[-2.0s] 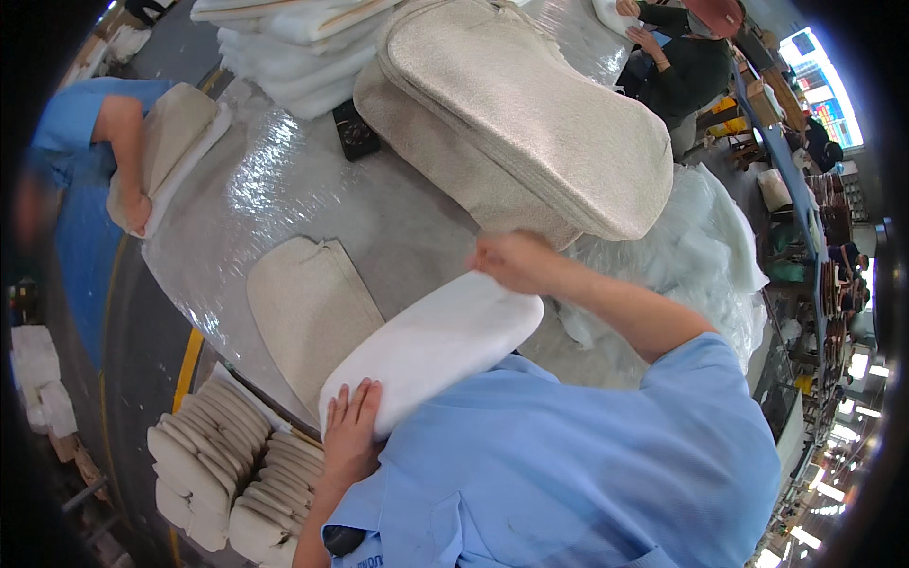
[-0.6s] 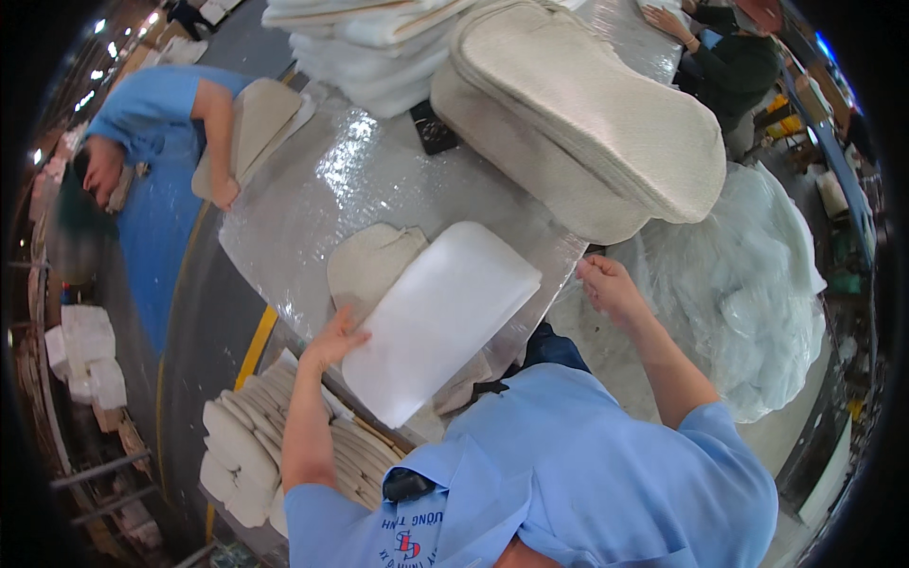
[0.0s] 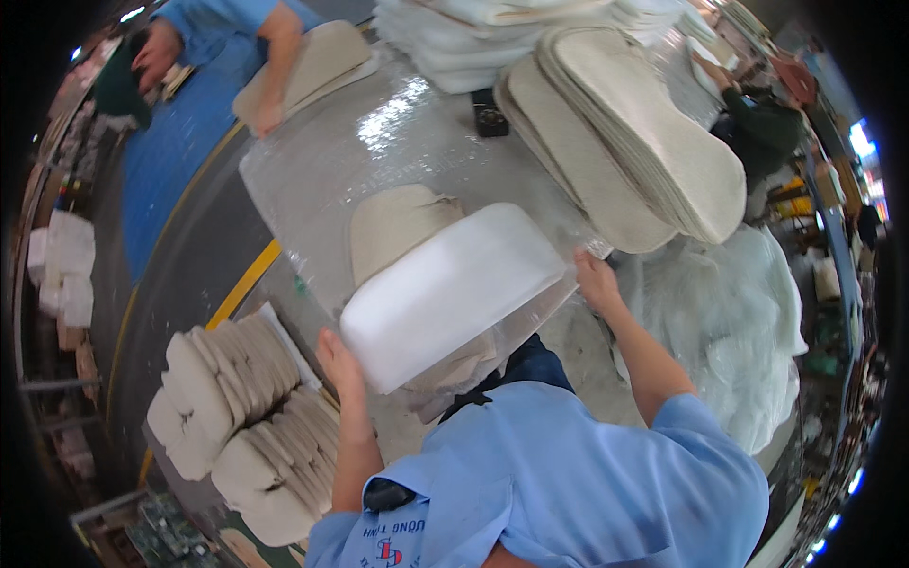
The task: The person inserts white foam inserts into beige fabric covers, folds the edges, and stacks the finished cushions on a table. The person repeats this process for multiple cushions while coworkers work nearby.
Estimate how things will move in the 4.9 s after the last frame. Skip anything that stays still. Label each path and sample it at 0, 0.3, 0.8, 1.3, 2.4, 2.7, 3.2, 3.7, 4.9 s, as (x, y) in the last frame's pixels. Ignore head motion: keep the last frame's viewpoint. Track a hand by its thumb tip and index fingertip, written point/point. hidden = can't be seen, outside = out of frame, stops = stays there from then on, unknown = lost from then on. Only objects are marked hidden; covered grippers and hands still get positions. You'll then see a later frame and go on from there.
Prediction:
small white scrap: hidden hidden (459, 378) (281, 315) hidden hidden hidden hidden hidden
left hand: (335, 325)/(341, 319) (350, 348)/(341, 339) (462, 388)/(450, 369) (279, 315)/(283, 311) (297, 303)/(304, 288) (335, 389)/(331, 373) (493, 524)/(491, 520) outside/(487, 562) (426, 517)/(427, 513)
right hand: (574, 252)/(573, 260) (569, 257)/(565, 248) (451, 342)/(442, 326) (396, 321)/(395, 314) (464, 411)/(467, 391) (345, 381)/(336, 344) outside outside (483, 457)/(482, 445)

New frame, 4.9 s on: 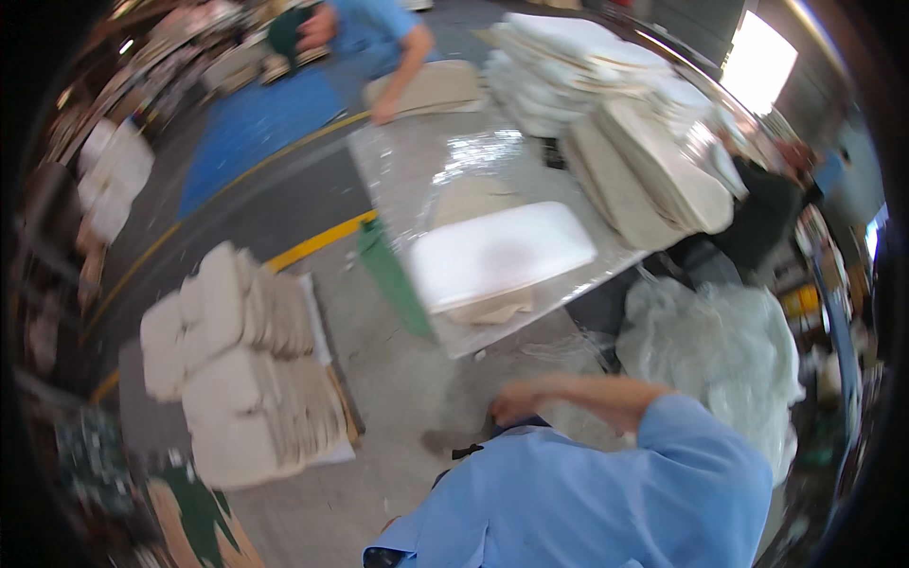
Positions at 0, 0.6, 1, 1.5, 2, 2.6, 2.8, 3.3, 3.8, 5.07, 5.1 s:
white foam insert: (501, 254) (501, 254) (501, 254) (509, 262) (517, 259) (481, 267) (473, 281) (472, 304) (491, 298) stops
beige fabric cover: (474, 202) (474, 202) (474, 202) (474, 202) (481, 218) (371, 126) (345, 139) (344, 140) (442, 134) (597, 187) (602, 187)
left hand: (401, 499)/(401, 500) (361, 337)/(364, 338) (382, 256)/(384, 256) (447, 236)/(429, 243) (449, 228)/(447, 229) (337, 120)/(342, 113) (300, 120)/(305, 111) (285, 110)/(303, 108) (477, 172)/(475, 151) (519, 175)/(532, 174) (522, 176)/(537, 175)
right hand: (492, 422)/(491, 416) (318, 129)/(300, 109) (490, 140)/(490, 127) (535, 240)/(532, 233) (562, 257)/(546, 248) (568, 293)/(568, 271) (556, 305)/(554, 283) (547, 330)/(548, 305) (505, 205)/(512, 172) (656, 182)/(652, 184) (666, 180)/(663, 182)

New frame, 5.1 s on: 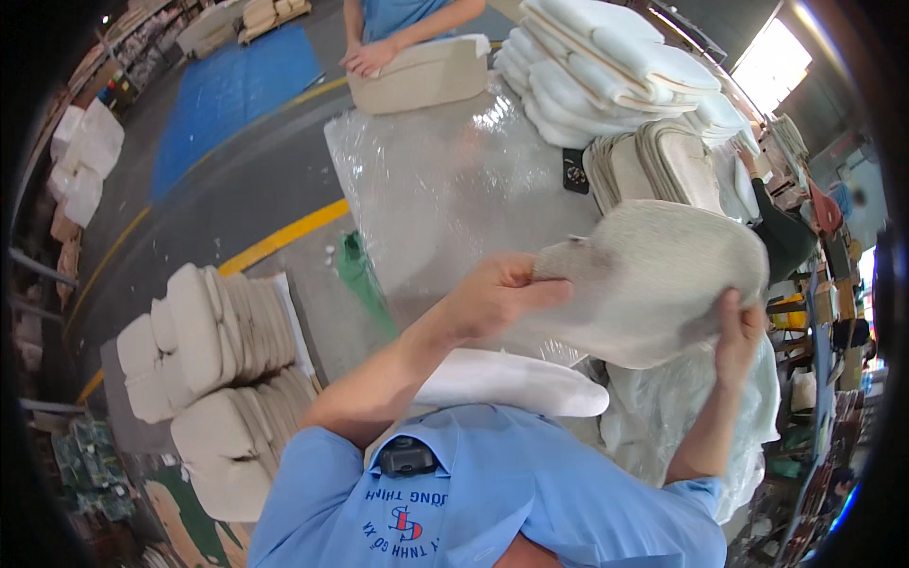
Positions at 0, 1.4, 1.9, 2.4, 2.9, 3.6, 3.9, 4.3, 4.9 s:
beige fabric cover: (650, 281) (584, 452) (584, 403) (541, 366) (530, 351) (461, 331) stops
left hand: (563, 292)/(579, 282) (490, 446)/(522, 429) (468, 386)/(486, 377) (422, 384)/(439, 381) (420, 377)/(434, 372) (369, 358)/(388, 348) (379, 354)/(398, 346) (386, 357)/(402, 352) (403, 367)/(379, 330)
right hand: (726, 289)/(718, 281) (620, 359)/(626, 353) (485, 369)/(469, 378) (440, 384)/(443, 382) (423, 377)/(440, 380) (371, 354)/(369, 348) (380, 349)/(373, 345) (378, 338)/(373, 339) (397, 298)/(392, 298)

